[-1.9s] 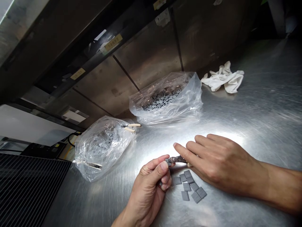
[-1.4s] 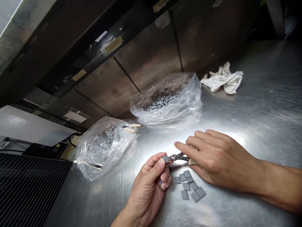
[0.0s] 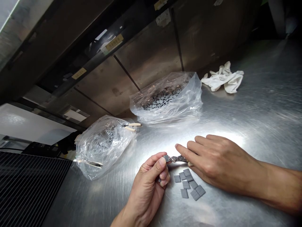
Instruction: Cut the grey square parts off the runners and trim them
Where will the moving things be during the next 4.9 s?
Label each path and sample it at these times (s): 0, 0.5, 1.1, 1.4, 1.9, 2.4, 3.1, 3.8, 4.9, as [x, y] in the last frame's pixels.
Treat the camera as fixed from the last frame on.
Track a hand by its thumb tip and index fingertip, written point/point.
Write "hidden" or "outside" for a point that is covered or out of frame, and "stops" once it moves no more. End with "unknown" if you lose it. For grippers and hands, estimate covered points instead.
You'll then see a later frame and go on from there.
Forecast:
metal cutters with cream handles: [181, 159] [183, 151] [183, 154] [183, 154] [182, 155] [181, 156] [182, 157] [188, 148] [175, 204]
handful of grey square parts: [159, 180] [160, 180] [161, 181] [160, 182] [159, 179] [159, 180] [159, 179] [161, 167] [159, 164]
left hand: [166, 158]/[166, 155] [165, 157]/[166, 151] [164, 155]/[166, 155] [163, 156]/[168, 152] [165, 156]/[170, 156] [166, 157]/[171, 164] [166, 156]/[172, 172] [159, 158]/[168, 156] [160, 157]/[165, 151]
right hand: [194, 154]/[178, 150] [190, 153]/[180, 145] [190, 157]/[181, 149] [190, 157]/[180, 148] [188, 153]/[179, 147] [191, 151]/[178, 146] [191, 151]/[179, 149] [194, 149]/[188, 145] [185, 195]/[172, 199]

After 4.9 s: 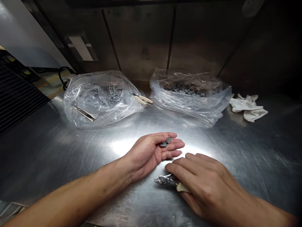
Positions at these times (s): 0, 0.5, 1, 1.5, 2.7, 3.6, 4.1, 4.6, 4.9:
metal cutters with cream handles: [172, 182] [169, 180] [192, 150] [194, 145] [193, 169] [191, 168] [191, 168] [206, 152] [199, 152]
handful of grey square parts: [165, 144] [164, 145] [165, 146] [167, 147] [168, 146] [168, 146] [166, 147] [167, 153] hidden
grey ribbed square part: hidden [170, 160] [181, 146] [177, 143] [176, 140] [179, 141] [176, 140] [176, 149] hidden
grey ribbed square part: hidden hidden hidden hidden hidden hidden hidden [190, 152] [184, 152]
left hand: [170, 138]/[177, 136] [167, 134]/[176, 134] [168, 137]/[181, 136] [172, 142]/[185, 140] [164, 147]/[179, 137] [167, 150]/[181, 136] [163, 135]/[179, 136] [177, 143]/[185, 145] [185, 147]/[191, 152]
right hand: [185, 178]/[169, 176] [184, 182]/[168, 175] [190, 154]/[181, 142] [190, 149]/[183, 137] [200, 173]/[185, 166] [195, 175]/[179, 156] [193, 176]/[180, 156] [199, 157]/[190, 145] [190, 157]/[184, 147]

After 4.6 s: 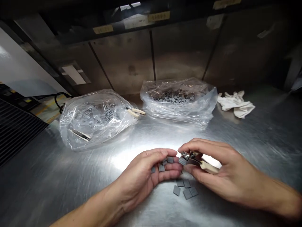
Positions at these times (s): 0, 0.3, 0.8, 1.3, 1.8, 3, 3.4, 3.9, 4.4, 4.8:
metal cutters with cream handles: [196, 160] [191, 161] [196, 155] [194, 156] [186, 150] [186, 153] [183, 153] stops
grey ribbed square part: [183, 161] [177, 162] [177, 156] [177, 154] [171, 150] [172, 154] [171, 151] [172, 152] [172, 153] [172, 151]
left hand: [169, 154]/[178, 154] [177, 157]/[184, 162] [175, 158]/[175, 151] [174, 154]/[175, 148] [172, 149]/[171, 144] [175, 152]/[173, 148] [173, 149]/[172, 147] [174, 151]/[173, 147] [174, 151]/[172, 148] [174, 151]/[170, 146]
right hand: [192, 166]/[179, 155] [183, 167]/[174, 157] [181, 160]/[178, 149] [184, 161]/[180, 149] [193, 152]/[183, 144] [197, 151]/[184, 147] [189, 155]/[182, 148] [187, 154]/[181, 146] [191, 153]/[181, 148] [187, 158]/[184, 154]

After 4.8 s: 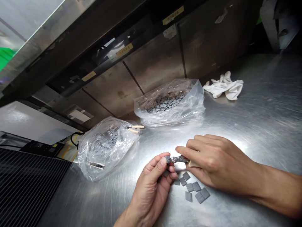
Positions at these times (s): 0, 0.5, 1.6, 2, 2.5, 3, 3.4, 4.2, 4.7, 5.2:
metal cutters with cream handles: [182, 160] [182, 161] [185, 150] [185, 151] [185, 151] [185, 155] [184, 156] [187, 150] [187, 172] [184, 184]
handful of grey square parts: [166, 173] [166, 174] [166, 172] [167, 174] [167, 173] [167, 174] [167, 174] [167, 174] [159, 169] [158, 172]
grey ribbed square part: [186, 176] [186, 176] [186, 176] [186, 176] [186, 176] [186, 176] [186, 176] [186, 176] [186, 176] [182, 171]
left hand: [169, 160]/[167, 155] [169, 158]/[168, 155] [169, 159]/[168, 153] [170, 160]/[170, 155] [168, 158]/[170, 154] [171, 160]/[173, 155] [171, 160]/[173, 155] [168, 160]/[172, 154] [161, 157]/[164, 154] [162, 158]/[165, 154]
right hand: [188, 161]/[183, 158] [187, 164]/[181, 158] [190, 152]/[181, 146] [190, 153]/[181, 146] [190, 154]/[181, 147] [189, 158]/[182, 152] [190, 158]/[186, 155] [192, 151]/[186, 151] [195, 175]/[177, 174] [193, 186]/[174, 185]

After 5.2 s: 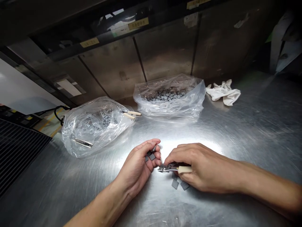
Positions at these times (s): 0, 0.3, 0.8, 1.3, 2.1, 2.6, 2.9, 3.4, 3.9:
metal cutters with cream handles: [173, 168] [174, 166] [180, 146] [179, 144] [176, 145] [177, 146] stops
handful of grey square parts: [151, 156] [151, 156] [159, 163] [159, 160] [158, 159] [159, 160] [159, 159] hidden hidden
grey ribbed square part: [172, 158] [171, 155] [168, 150] [164, 147] stops
left hand: [156, 144]/[160, 141] [155, 147]/[159, 142] [167, 148]/[171, 150] [165, 148]/[166, 142] [165, 146]/[166, 142] [166, 147]/[165, 141] stops
right hand: [181, 171]/[164, 168] [183, 169]/[167, 169] [174, 152]/[167, 147] [184, 143]/[173, 140] [185, 141]/[177, 141] [184, 143]/[178, 144] [183, 146]/[177, 144] stops

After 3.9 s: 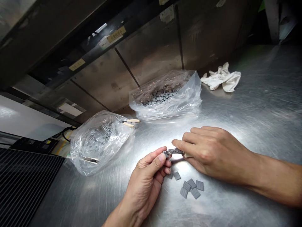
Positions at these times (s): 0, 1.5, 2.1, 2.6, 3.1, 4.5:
handful of grey square parts: hidden [160, 168] [160, 167] [160, 167] [157, 155] [157, 157]
right hand: [186, 148]/[180, 150] [184, 156]/[183, 157] [185, 149]/[180, 149] [185, 151]/[182, 151] [184, 153]/[181, 152] [187, 152]/[186, 156]

